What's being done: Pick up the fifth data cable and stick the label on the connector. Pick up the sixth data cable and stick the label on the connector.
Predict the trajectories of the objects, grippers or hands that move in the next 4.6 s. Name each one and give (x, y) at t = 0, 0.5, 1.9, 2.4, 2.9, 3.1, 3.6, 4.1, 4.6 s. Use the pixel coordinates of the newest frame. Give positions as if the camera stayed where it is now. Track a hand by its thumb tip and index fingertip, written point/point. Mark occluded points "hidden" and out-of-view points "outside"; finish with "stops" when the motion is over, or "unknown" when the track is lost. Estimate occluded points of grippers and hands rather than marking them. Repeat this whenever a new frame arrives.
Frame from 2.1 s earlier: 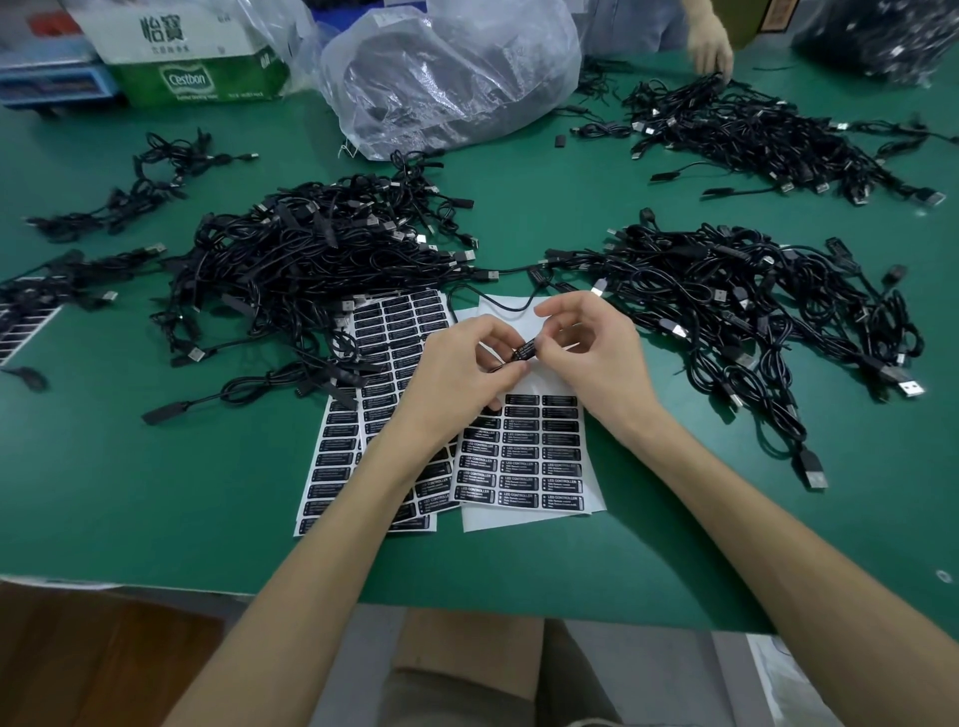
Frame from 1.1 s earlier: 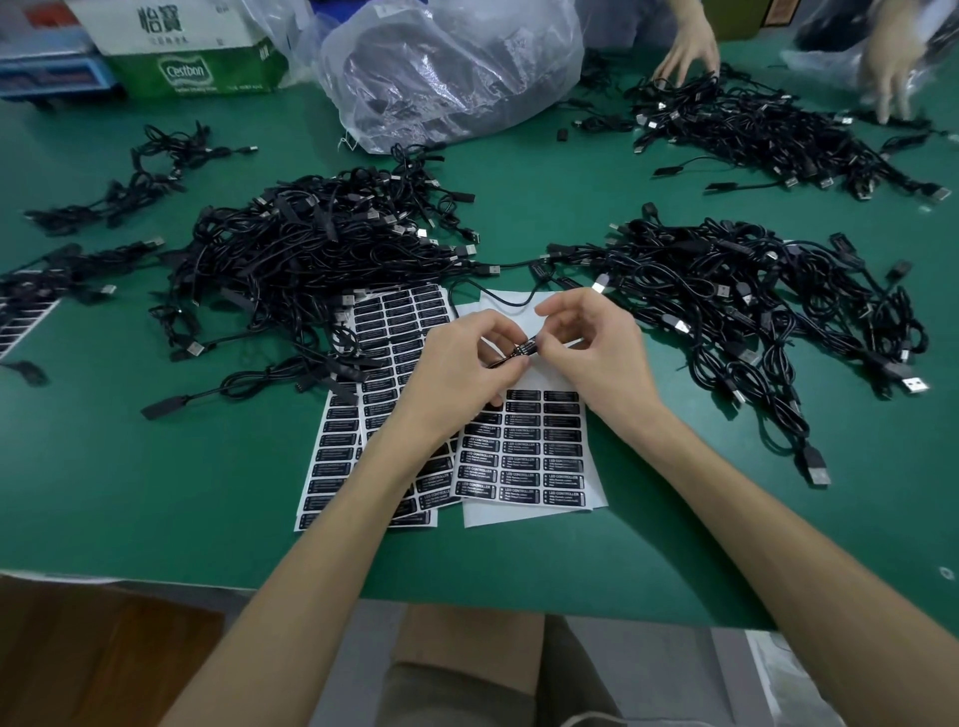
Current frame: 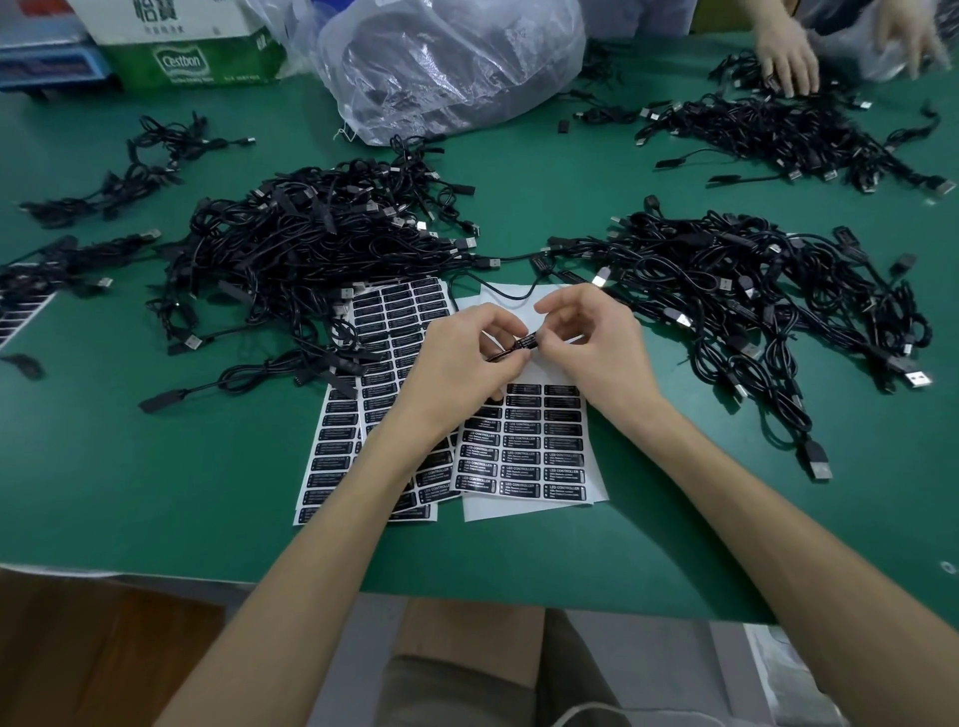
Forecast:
black coiled USB cable: (506, 351) (505, 351) (507, 346) (510, 340) (487, 351) (519, 331) hidden hidden hidden
black coiled USB cable: hidden hidden hidden hidden hidden hidden hidden (373, 377) (579, 351)
small black label: (526, 342) (524, 343) (529, 333) (545, 321) hidden hidden hidden hidden hidden
left hand: (520, 354)/(522, 336) (517, 353)/(521, 339) (526, 345)/(520, 339) (528, 355)/(526, 357) (500, 291)/(505, 320) (531, 293)/(526, 323) (385, 299)/(396, 290) (344, 290)/(363, 279) (586, 393)/(596, 362)
right hand: (546, 335)/(539, 311) (543, 338)/(538, 318) (541, 314)/(541, 307) (563, 310)/(556, 301) (555, 297)/(538, 296) (535, 309)/(518, 307) (611, 282)/(642, 247) (580, 303)/(584, 259) (572, 275)/(539, 289)

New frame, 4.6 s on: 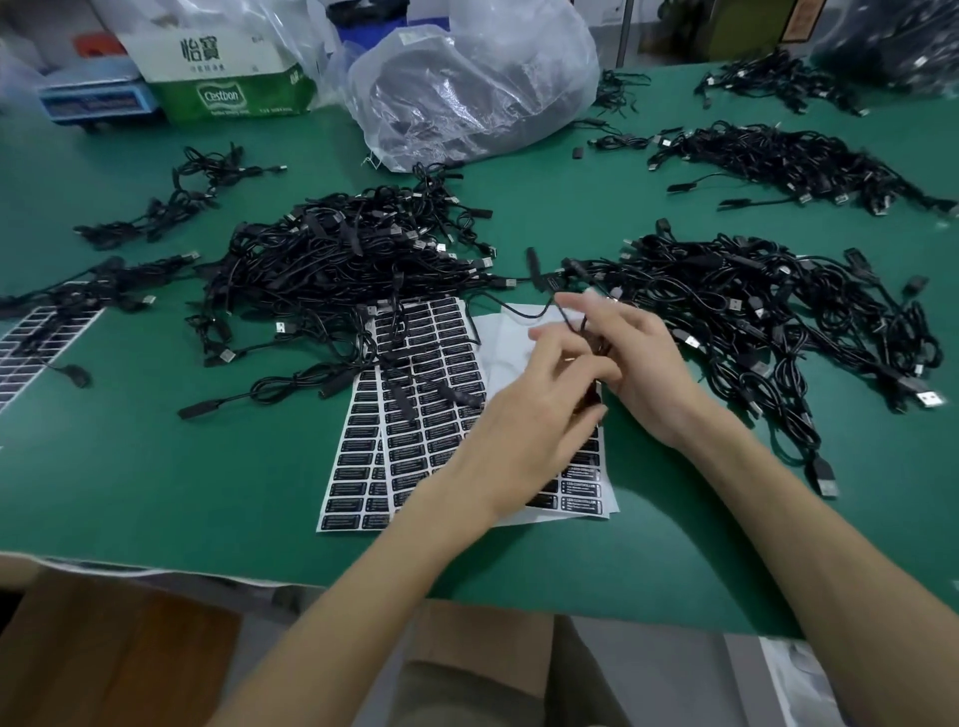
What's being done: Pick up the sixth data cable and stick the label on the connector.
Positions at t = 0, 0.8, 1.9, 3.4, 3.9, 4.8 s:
black coiled USB cable: (590, 367) (581, 371) (585, 372) (552, 411) (531, 401) (536, 406)
partly used sheet of black labels: (566, 457) (566, 457) (549, 438) (559, 436) stops
small black label: hidden hidden (536, 392) (563, 317) (556, 314) (550, 326)
left hand: (597, 408)/(607, 378) (510, 373)/(503, 360) (539, 397)/(533, 378) (552, 338)/(555, 325) (535, 330)/(543, 322) (532, 348)/(538, 328)
right hand: (584, 295)/(553, 308) (572, 330)/(555, 329) (568, 333)/(553, 334) (534, 360)/(548, 346) (550, 340)/(555, 336) (569, 326)/(563, 332)

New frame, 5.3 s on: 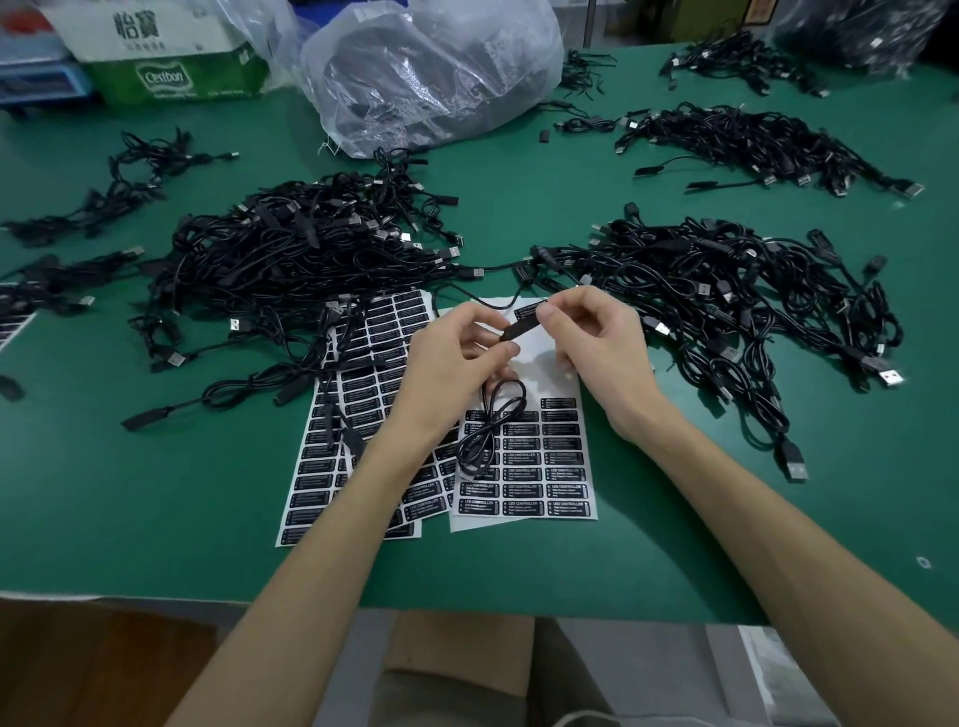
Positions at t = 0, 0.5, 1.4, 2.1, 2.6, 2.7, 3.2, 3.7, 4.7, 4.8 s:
small black label: (527, 313) (522, 329) (522, 332) (523, 332) (521, 335) (521, 334) (519, 335) (517, 328) (534, 334) (537, 331)
left hand: (512, 349)/(505, 333) (516, 344)/(511, 328) (520, 345)/(514, 329) (528, 343)/(517, 330) (524, 342)/(517, 332) (525, 344)/(517, 333) (507, 341)/(507, 342) (502, 335)/(504, 340) (521, 336)/(523, 344) (528, 339)/(530, 351)
right hand: (542, 308)/(542, 314) (539, 319)/(542, 332) (539, 323)/(540, 334) (541, 325)/(540, 334) (539, 325)/(537, 334) (538, 326)/(536, 334) (527, 328)/(532, 340) (537, 318)/(550, 320) (539, 315)/(542, 315) (541, 309)/(542, 314)

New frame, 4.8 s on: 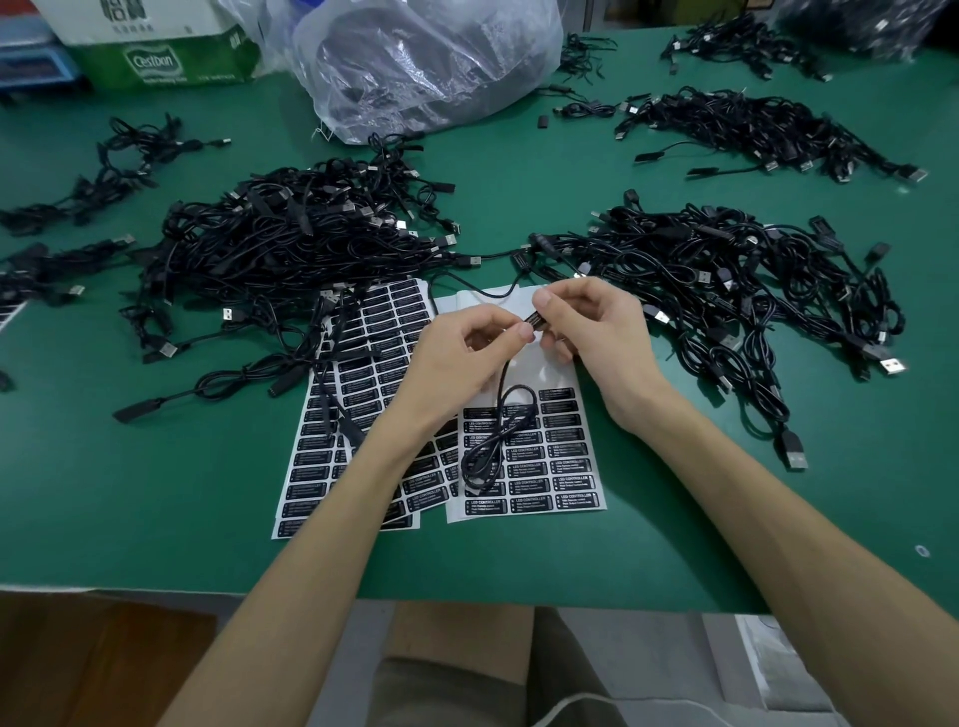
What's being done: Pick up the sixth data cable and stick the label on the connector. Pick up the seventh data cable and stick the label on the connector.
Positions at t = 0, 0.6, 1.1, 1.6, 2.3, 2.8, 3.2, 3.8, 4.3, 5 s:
black coiled USB cable: (499, 423) (562, 372) hidden hidden hidden hidden hidden hidden hidden hidden
black coiled USB cable: (330, 369) (330, 369) (330, 369) (330, 369) (330, 342) (372, 385) (373, 367) (375, 340) (371, 374) (344, 380)
partly used sheet of black labels: (529, 427) (529, 427) (529, 424) (524, 411) (524, 411) (524, 411) (524, 411) (524, 411) (524, 411) (498, 403)
small black label: (556, 393) (556, 393) (556, 393) (556, 393) (556, 393) (556, 393) (556, 393) (556, 393) (556, 393) (529, 378)
left hand: (526, 328)/(527, 340) (484, 295)/(484, 304) (547, 356)/(537, 351) (491, 292)/(484, 325) (322, 342)/(314, 325) (404, 422)/(414, 409) (420, 390)/(408, 383) (398, 335)/(389, 334) (492, 318)/(496, 337) (459, 330)/(466, 346)
right hand: (539, 297)/(541, 302) (513, 324)/(523, 324) (585, 296)/(567, 276) (581, 306)/(558, 308) (577, 309)/(552, 312) (577, 311)/(552, 315) (575, 310)/(550, 313) (543, 324)/(525, 322) (519, 325)/(519, 295) (516, 378)/(516, 353)

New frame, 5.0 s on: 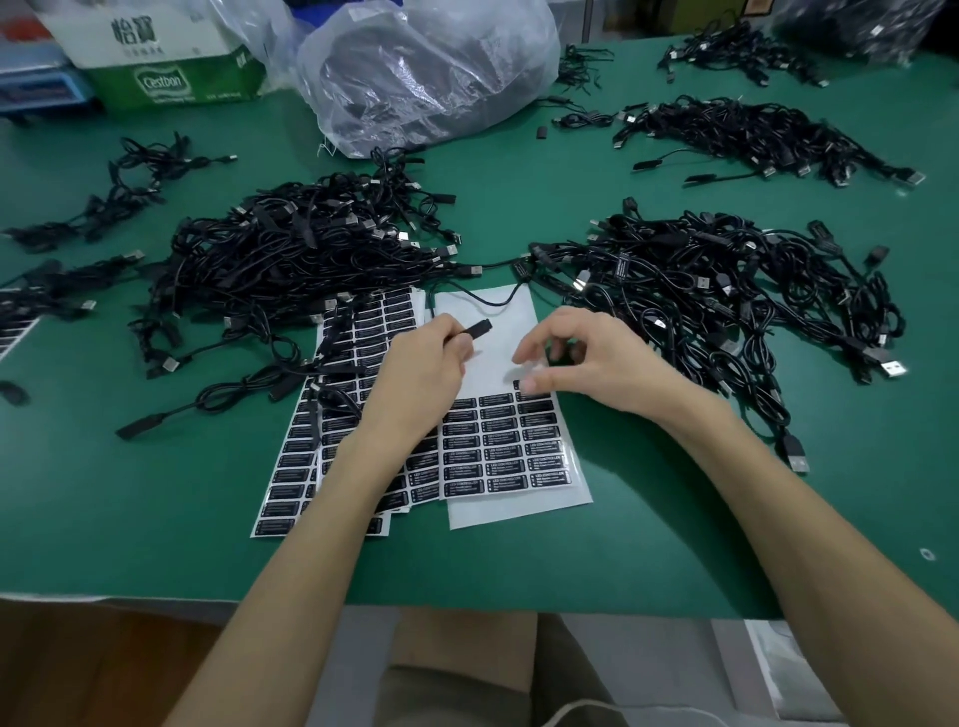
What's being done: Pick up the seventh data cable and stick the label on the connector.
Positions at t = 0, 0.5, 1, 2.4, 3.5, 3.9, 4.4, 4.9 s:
left hand: (460, 339)/(467, 355) (475, 341)/(476, 354) stops
right hand: (516, 386)/(516, 361) (509, 398)/(506, 378) (505, 383)/(508, 372) (520, 372)/(523, 370) (504, 396)/(503, 369) (511, 378)/(510, 372) stops

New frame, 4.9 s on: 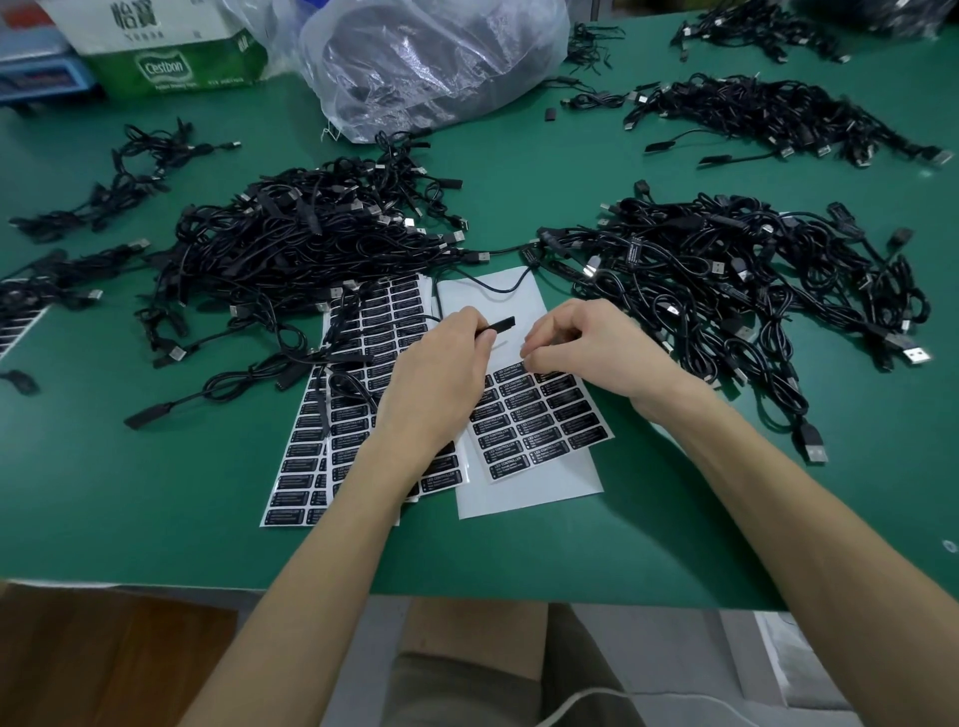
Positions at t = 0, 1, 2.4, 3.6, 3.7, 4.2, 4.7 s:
small black label: hidden hidden (543, 349) hidden hidden (528, 336) (518, 323)
left hand: (489, 329)/(483, 342) (489, 330)/(484, 343) (496, 328)/(496, 337) (504, 336)/(503, 337) (505, 338)/(504, 338) stops
right hand: (525, 363)/(526, 360) (516, 367)/(529, 361) (518, 362)/(524, 342) (528, 342)/(526, 342) (528, 342)/(527, 346) (531, 348)/(524, 344) (535, 326)/(530, 328)

